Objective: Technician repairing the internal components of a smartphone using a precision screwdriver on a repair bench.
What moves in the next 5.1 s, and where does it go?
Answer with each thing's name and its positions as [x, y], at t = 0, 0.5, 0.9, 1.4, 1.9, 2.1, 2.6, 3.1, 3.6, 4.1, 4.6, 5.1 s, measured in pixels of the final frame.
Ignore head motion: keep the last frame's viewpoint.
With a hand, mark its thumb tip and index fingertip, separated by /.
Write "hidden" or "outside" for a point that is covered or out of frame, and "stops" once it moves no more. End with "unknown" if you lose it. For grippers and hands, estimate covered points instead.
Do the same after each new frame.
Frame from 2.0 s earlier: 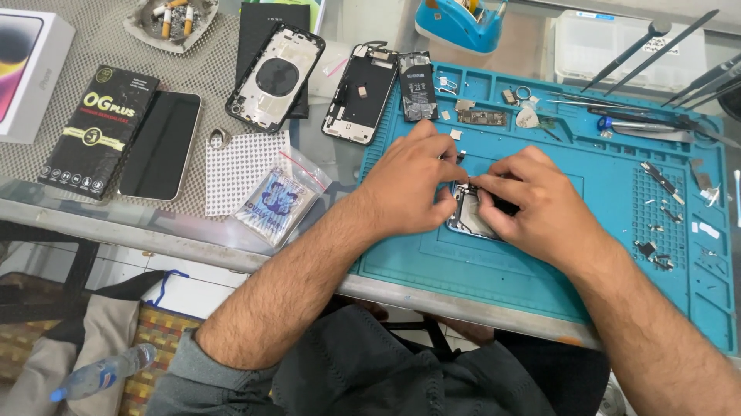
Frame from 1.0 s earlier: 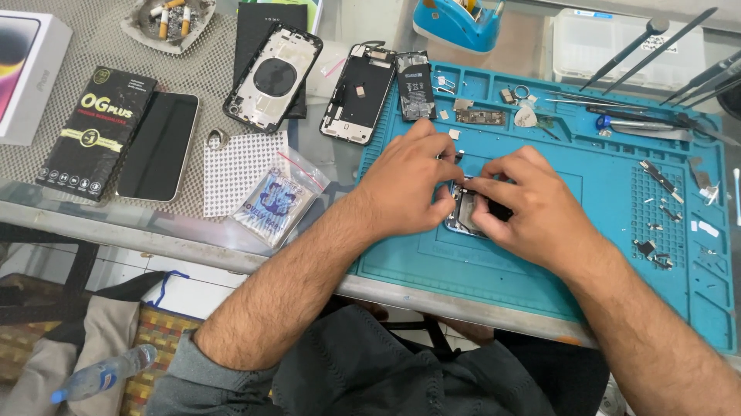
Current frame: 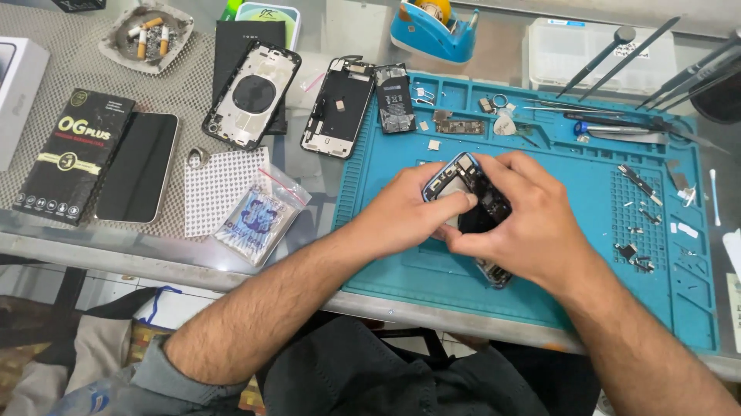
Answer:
blue iPhone housing with exposed internals: [475, 214] [471, 246] [466, 246] [460, 244] [452, 234] [453, 235] [451, 235] [449, 234] [448, 233] [446, 233] [438, 227] [456, 225]
left hand: [467, 200]/[464, 200] [470, 217]/[453, 226] [467, 218]/[451, 229] [466, 219]/[456, 225] [475, 201]/[473, 170] [477, 200]/[473, 175] [474, 198]/[470, 181] [479, 190]/[469, 184] [477, 188]/[466, 187] [475, 183]/[464, 190] [432, 154]/[410, 185] [436, 160]/[414, 196]
right hand: [448, 232]/[467, 160] [489, 190]/[471, 173] [480, 192]/[471, 178] [491, 199]/[475, 178] [491, 195]/[487, 173] [490, 197]/[486, 176] [486, 196]/[484, 178] [494, 193]/[482, 174] [480, 193]/[480, 171] [477, 194]/[478, 169] [447, 214]/[446, 182] [423, 266]/[475, 160]

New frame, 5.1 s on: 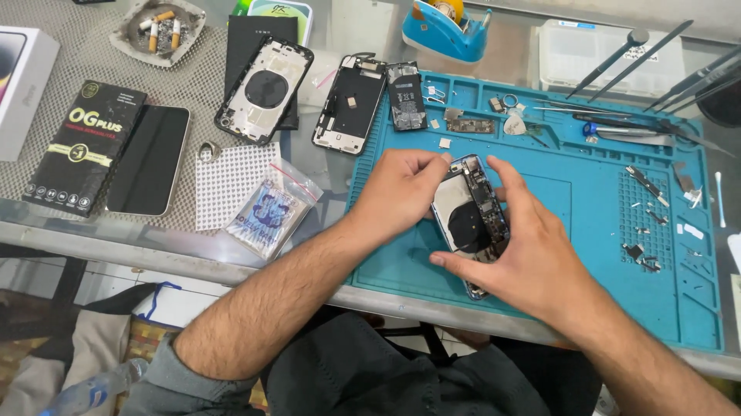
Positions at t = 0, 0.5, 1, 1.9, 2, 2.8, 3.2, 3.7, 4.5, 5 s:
blue iPhone housing with exposed internals: [469, 222] [476, 207] [561, 214] [582, 239] [579, 236] [491, 223] [490, 220] [497, 220] [486, 223] [486, 223]
left hand: [450, 156]/[428, 192] [459, 158]/[474, 164] [468, 173]/[487, 174] [468, 186]/[485, 182] [468, 186]/[485, 181] [441, 180]/[452, 147] [465, 258]/[460, 161] [402, 165]/[408, 119] [390, 150]/[395, 122] [383, 149]/[387, 123]
right hand: [435, 262]/[487, 158] [463, 251]/[478, 163] [617, 250]/[518, 176] [623, 254]/[507, 226] [623, 254]/[507, 231] [508, 269]/[469, 186] [496, 269]/[479, 185] [502, 266]/[483, 184] [486, 174]/[476, 156] [450, 164]/[439, 152]

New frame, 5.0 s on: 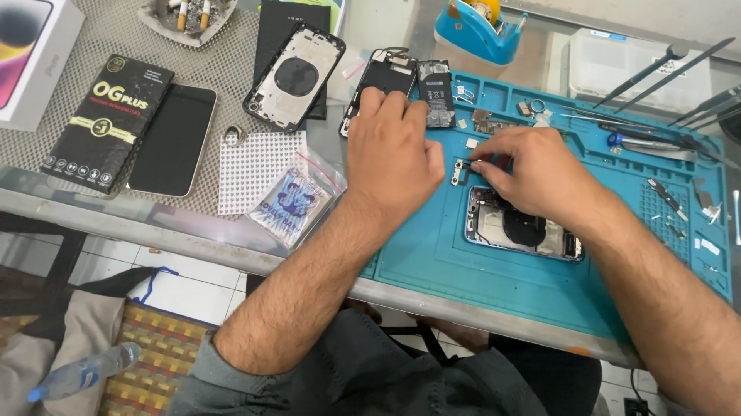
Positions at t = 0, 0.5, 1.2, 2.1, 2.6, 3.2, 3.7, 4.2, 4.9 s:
small black flex cable with metal bracket: [463, 171] [455, 158] [452, 152] stops
small square metal plate: [471, 143] [471, 143] [471, 143] [471, 147] [484, 193] [480, 193] hidden hidden hidden
left hand: [417, 143]/[423, 117] [413, 137]/[417, 107] [421, 138]/[413, 125] [414, 140]/[418, 116] [427, 149]/[419, 138] [430, 150]/[419, 143] [469, 215]/[463, 206] [465, 212]/[464, 198] [464, 203]/[456, 197]
right hand: [480, 163]/[469, 151] [476, 153]/[470, 147] [494, 122]/[487, 114] [476, 153]/[467, 127] [485, 204]/[481, 192] [484, 204]/[477, 197] [512, 200]/[494, 187] [506, 201]/[485, 190] [549, 171]/[536, 155]

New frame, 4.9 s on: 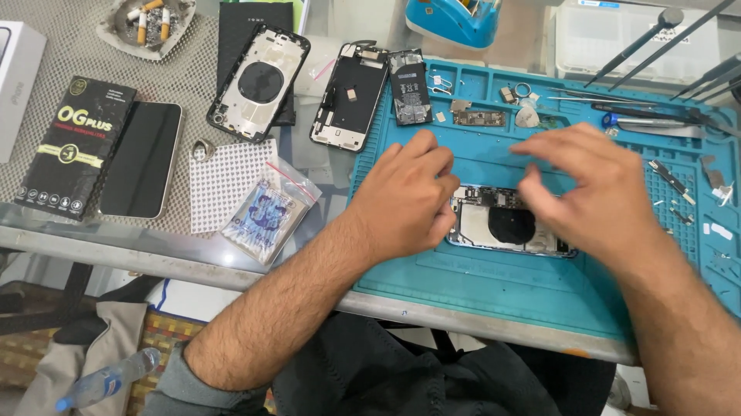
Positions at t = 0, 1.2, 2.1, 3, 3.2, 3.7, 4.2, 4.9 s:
silver precision screwdriver: [633, 47] [620, 43] [517, 109] [532, 106] [524, 112] [518, 116] [599, 96] [562, 135]
left hand: [441, 204]/[432, 199] [404, 157]/[405, 153] [408, 156]/[401, 156] [459, 161]/[463, 138] [471, 164]/[470, 150] [474, 165]/[470, 153] [470, 161]/[463, 157] [479, 170]/[470, 160]
right hand: [528, 166]/[513, 149] [600, 66]/[599, 58] [490, 125]/[492, 116] [518, 118]/[515, 101] [514, 122]/[509, 113] [509, 122]/[505, 114] [553, 109]/[571, 82] [507, 159]/[620, 87]

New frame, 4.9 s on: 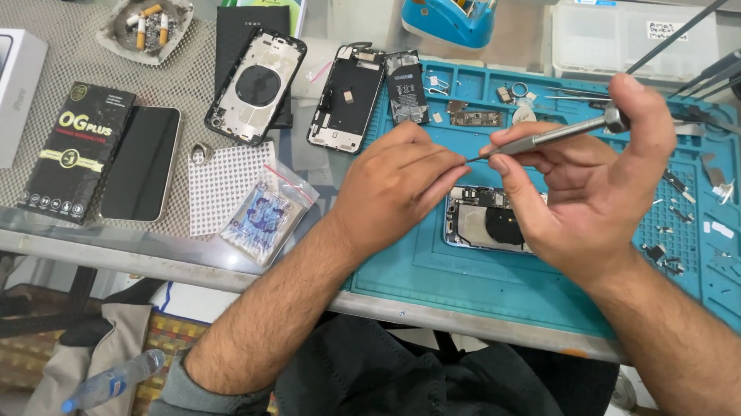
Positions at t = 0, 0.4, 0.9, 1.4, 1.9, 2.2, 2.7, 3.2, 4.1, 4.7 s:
silver precision screwdriver: [549, 136] [538, 139] [535, 138] [555, 139] [526, 149] [520, 154] [509, 158] [493, 168] [498, 171] [496, 174]
left hand: [471, 171]/[461, 161] [469, 169]/[462, 160] [471, 174]/[462, 161] [453, 203]/[456, 193] [446, 219]/[451, 198] [447, 214]/[449, 198] [446, 211]/[448, 198] [447, 212]/[447, 197] [447, 214]/[440, 203] [448, 214]/[439, 201]
right hand: [497, 161]/[604, 89] [491, 160]/[588, 96] [491, 159]/[587, 92] [505, 174]/[583, 96] [482, 186]/[526, 125] [477, 188]/[518, 127] [475, 188]/[512, 128] [470, 188]/[492, 145] [486, 181]/[494, 150] [480, 185]/[492, 155]

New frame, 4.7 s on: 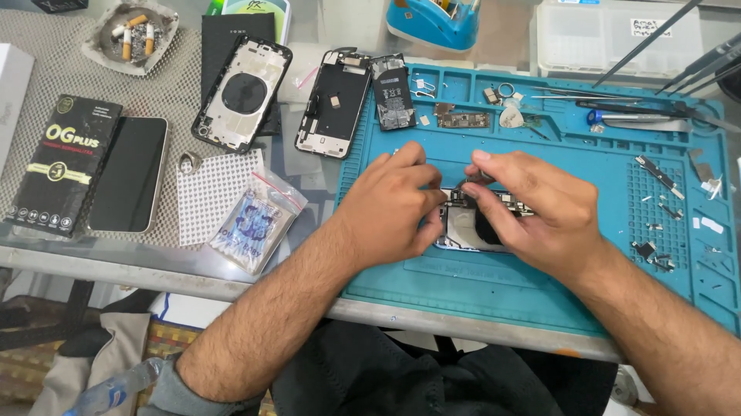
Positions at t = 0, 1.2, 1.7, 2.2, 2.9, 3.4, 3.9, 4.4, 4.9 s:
silver precision screwdriver: [471, 179] [632, 68] [584, 111] [587, 134] stops
blue-capped precision screwdriver: [625, 118] [625, 118] [632, 112] [636, 108] [470, 97] [458, 104] [472, 97] [493, 131] [487, 140]
left hand: [438, 216]/[429, 203] [434, 211]/[426, 209] [432, 214]/[428, 209] [429, 216]/[427, 208] [390, 163]/[395, 167] [390, 165]/[387, 178] [395, 167]/[398, 161] [405, 166]/[401, 173] [408, 172]/[404, 175]
right hand: [468, 187]/[477, 157] [601, 84]/[685, 13] [606, 124]/[590, 99] [653, 113]/[645, 108] [454, 120]/[510, 25] [448, 124]/[471, 60] [456, 120]/[498, 40] [479, 158]/[513, 84] [476, 162]/[502, 101]

